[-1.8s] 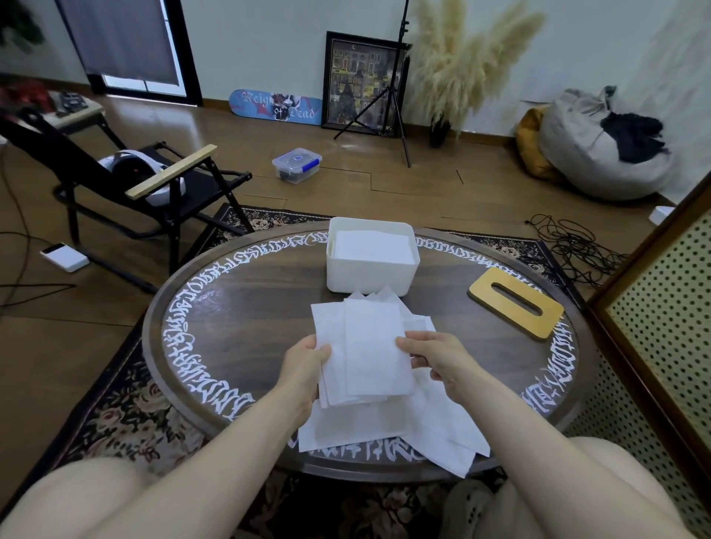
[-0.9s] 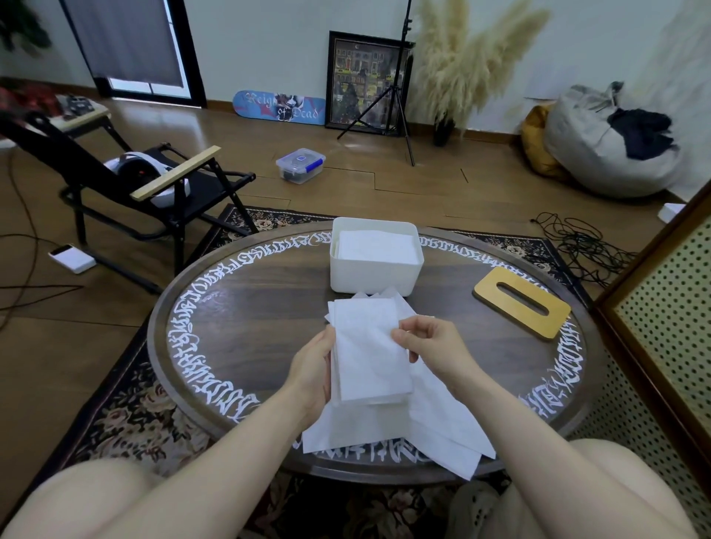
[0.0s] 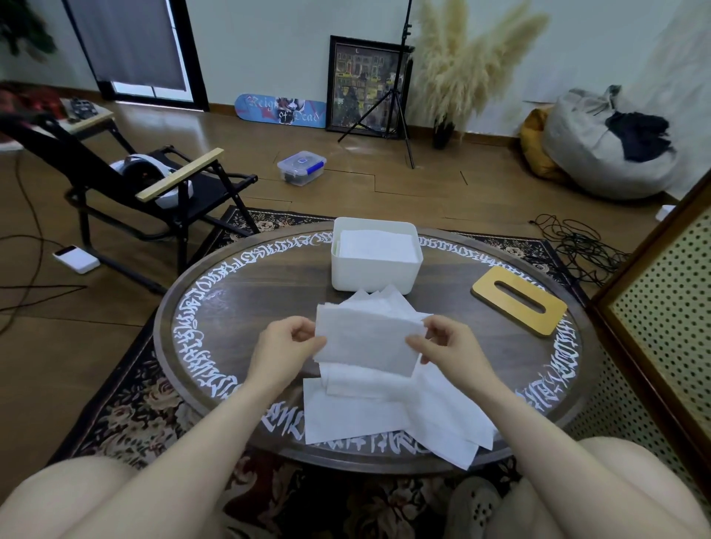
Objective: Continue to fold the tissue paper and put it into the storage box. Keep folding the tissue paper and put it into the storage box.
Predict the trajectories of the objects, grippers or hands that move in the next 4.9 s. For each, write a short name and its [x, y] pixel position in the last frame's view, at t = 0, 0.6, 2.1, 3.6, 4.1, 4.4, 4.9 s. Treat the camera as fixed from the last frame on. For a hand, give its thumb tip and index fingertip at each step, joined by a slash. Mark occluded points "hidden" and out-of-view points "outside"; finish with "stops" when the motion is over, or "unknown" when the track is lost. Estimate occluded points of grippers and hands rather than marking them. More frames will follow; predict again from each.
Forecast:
stack of white tissues: [368, 339] [368, 357] [382, 238] [378, 245] stops
white tissue sheet: [367, 381] [367, 381] [367, 381] [367, 381] [367, 381] [367, 381] [358, 362]
left hand: [324, 339]/[323, 336] [339, 358]/[339, 345] [343, 232]/[347, 226] [371, 249]/[373, 242] [362, 322]/[365, 313] [343, 358]/[346, 347] [323, 375]/[326, 365]
right hand: [409, 339]/[414, 342] [402, 363]/[405, 355] [417, 244]/[417, 238] [392, 254]/[385, 248] [402, 338]/[392, 325] [389, 397]/[380, 368] [386, 376]/[384, 370]

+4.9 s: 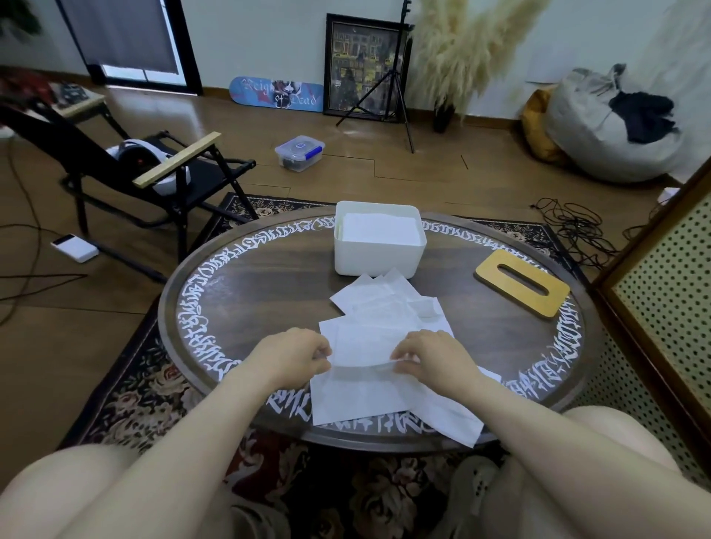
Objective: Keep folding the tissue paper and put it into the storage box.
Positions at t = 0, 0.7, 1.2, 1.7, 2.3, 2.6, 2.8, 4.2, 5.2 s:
white tissue sheet: [362, 346] [381, 321] [368, 342] [325, 339] [312, 342] [311, 341] [313, 340] [354, 349] hidden
white tissue sheet: hidden hidden hidden [367, 332] [370, 337] [372, 335] [381, 325] [397, 355] [384, 332]
left hand: [329, 358]/[331, 348] [366, 319]/[371, 336] [354, 329]/[355, 322] [308, 332]/[314, 327] [294, 331]/[302, 327] [295, 330]/[302, 325] [297, 329]/[304, 325] [384, 332]/[384, 321] [354, 301]/[374, 307]
right hand: [391, 358]/[389, 352] [393, 323]/[396, 326] [383, 343]/[397, 344] [401, 355]/[421, 334] [416, 351]/[392, 326] [403, 336]/[400, 337] [407, 324]/[407, 329] [399, 307]/[406, 307] [409, 317]/[415, 321]

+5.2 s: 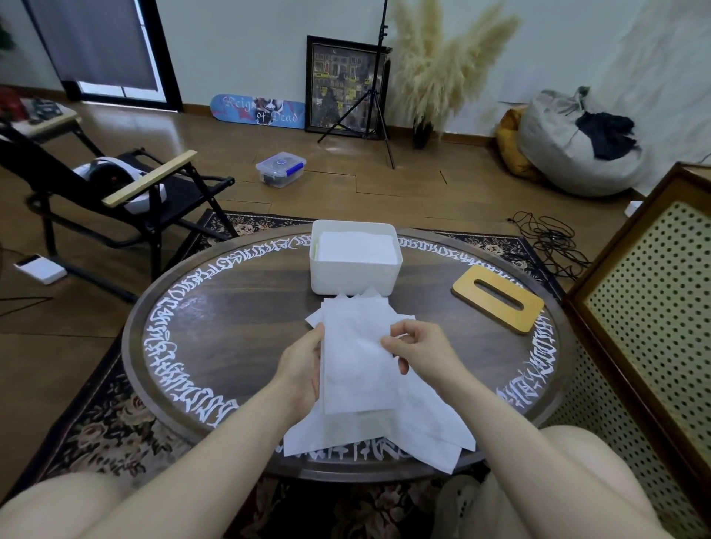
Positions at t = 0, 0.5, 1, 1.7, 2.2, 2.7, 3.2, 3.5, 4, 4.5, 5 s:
white tissue sheet: [359, 355] [363, 358] [301, 342] [279, 357] [302, 354] [329, 354] hidden hidden hidden hidden hidden
white tissue sheet: [363, 383] [363, 383] [363, 383] [358, 365] [380, 346] [374, 331] [356, 342] [352, 342] [341, 338] [350, 343] [353, 355]
left hand: [328, 323]/[349, 329] [353, 344]/[356, 333] [287, 346]/[291, 330] [260, 356]/[266, 341] [281, 352]/[287, 342] [313, 343]/[328, 345] [324, 336]/[342, 336] [333, 340]/[344, 331] [324, 337]/[329, 325] [307, 336]/[306, 324] [318, 356]/[320, 348]
right hand: [384, 339]/[389, 343] [380, 357]/[385, 357] [414, 365]/[415, 356] [381, 376]/[396, 347] [409, 344]/[409, 347] [404, 332]/[399, 336] [385, 339]/[381, 343] [381, 342]/[378, 344] [363, 372]/[363, 367] [394, 352]/[394, 356] [395, 349]/[394, 353]

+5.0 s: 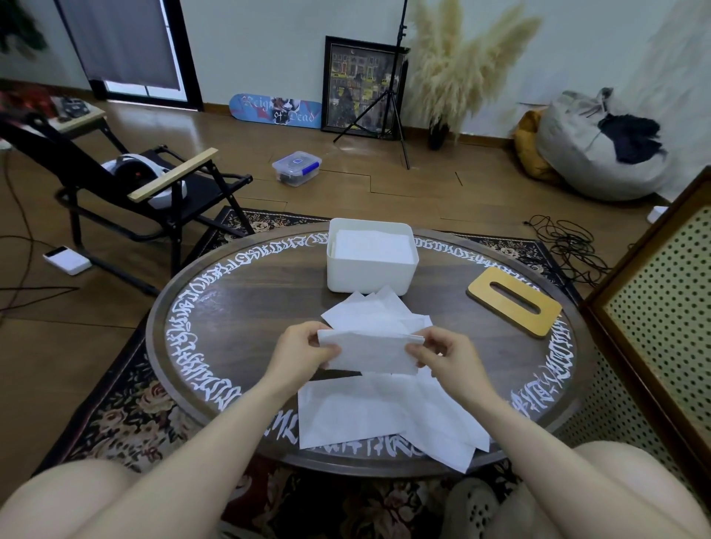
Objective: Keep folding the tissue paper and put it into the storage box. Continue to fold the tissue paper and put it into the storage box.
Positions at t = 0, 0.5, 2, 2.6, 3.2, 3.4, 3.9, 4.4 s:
white tissue sheet: [370, 351] [373, 347] [374, 241] stops
white tissue sheet: [350, 411] [350, 411] [350, 411] [350, 411] [350, 411] [350, 411] [332, 400] [355, 398]
left hand: [334, 351]/[336, 344] [330, 354]/[334, 354] [337, 238]/[335, 227] [339, 247]/[341, 244] [327, 338]/[327, 333] [324, 363]/[324, 355] [294, 372]/[291, 365] [302, 379]/[298, 373]
right hand: [411, 347]/[409, 351] [412, 368]/[425, 374] [410, 244]/[413, 237] [411, 253]/[404, 247] [411, 360]/[409, 342] [399, 392]/[393, 373] [337, 396]/[336, 361] [363, 399]/[378, 384]

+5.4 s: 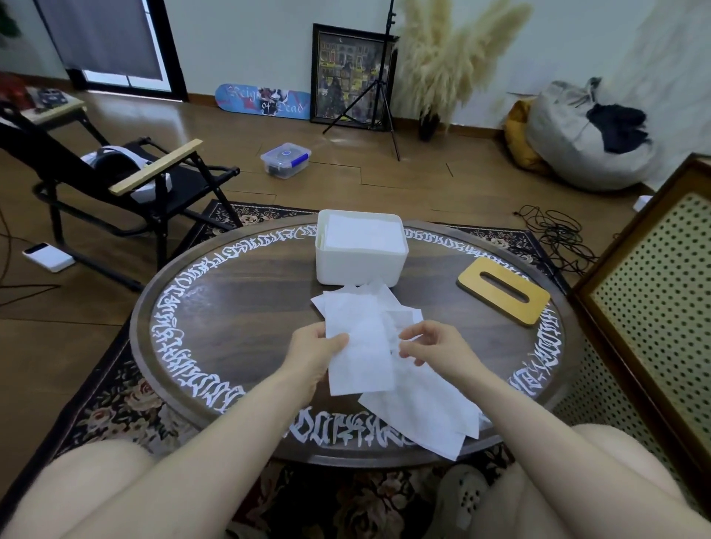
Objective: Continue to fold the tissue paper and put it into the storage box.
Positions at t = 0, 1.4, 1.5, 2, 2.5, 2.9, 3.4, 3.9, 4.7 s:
white tissue sheet: [360, 343] [335, 349] [337, 349] [329, 355] hidden hidden hidden hidden hidden
white tissue sheet: [444, 397] [416, 339] [406, 334] [363, 343] [357, 347] [327, 350] [303, 341] [300, 375] [314, 345]
white tissue sheet: [417, 413] [417, 413] [417, 413] [417, 413] [417, 413] [417, 413] [417, 413] [417, 413] [426, 432]
fanned pile of white tissues: [389, 304] [389, 304] [389, 304] [389, 304] [389, 304] [389, 304] [375, 343] [375, 352] [319, 319]
left hand: [344, 339]/[347, 333] [313, 331]/[327, 338] [316, 331]/[328, 335] [336, 331]/[351, 332] [337, 339]/[349, 330] [315, 349]/[317, 333] [287, 335]/[286, 321] [279, 377]/[288, 367] [297, 346]/[301, 328]
right hand: [402, 345]/[403, 340] [435, 329]/[433, 333] [428, 326]/[427, 329] [384, 334]/[383, 336] [374, 341]/[382, 331] [370, 342]/[370, 330] [381, 385]/[375, 367] [391, 381]/[387, 357] [400, 381]/[409, 364]

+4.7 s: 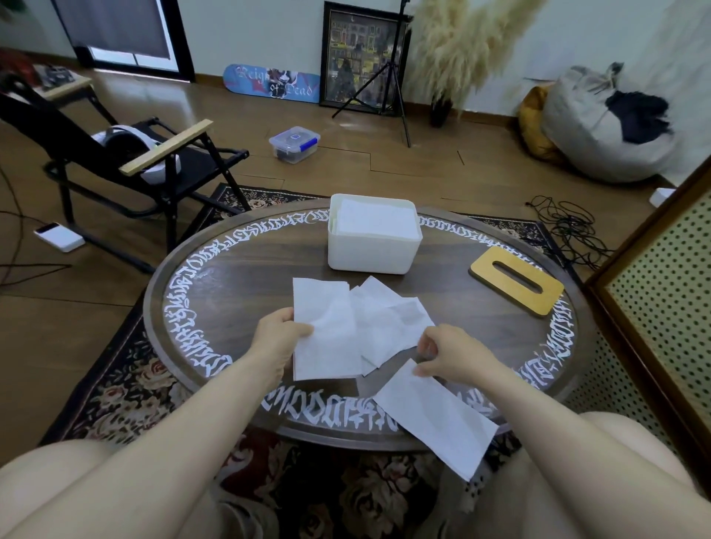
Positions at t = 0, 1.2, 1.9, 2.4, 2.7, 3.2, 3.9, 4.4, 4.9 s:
white tissue sheet: [327, 329] [348, 326] hidden hidden hidden hidden hidden hidden hidden
white tissue sheet: [435, 418] [457, 302] [418, 312] [405, 315] [393, 314] [377, 343] [388, 407] [385, 350] [390, 205]
left hand: [310, 330]/[314, 312] [334, 315]/[342, 307] [353, 303]/[369, 304] [362, 321]/[363, 308] [355, 318]/[356, 303] [333, 312]/[328, 294] [336, 364]/[335, 357] [330, 326]/[324, 323] [338, 234]/[341, 226]
right hand: [412, 367]/[421, 351] [429, 301]/[428, 304] [409, 308]/[405, 313] [403, 314]/[401, 315] [377, 334]/[385, 339] [392, 363]/[408, 372] [413, 379]/[408, 365] [413, 346]/[416, 346] [417, 251]/[416, 242]

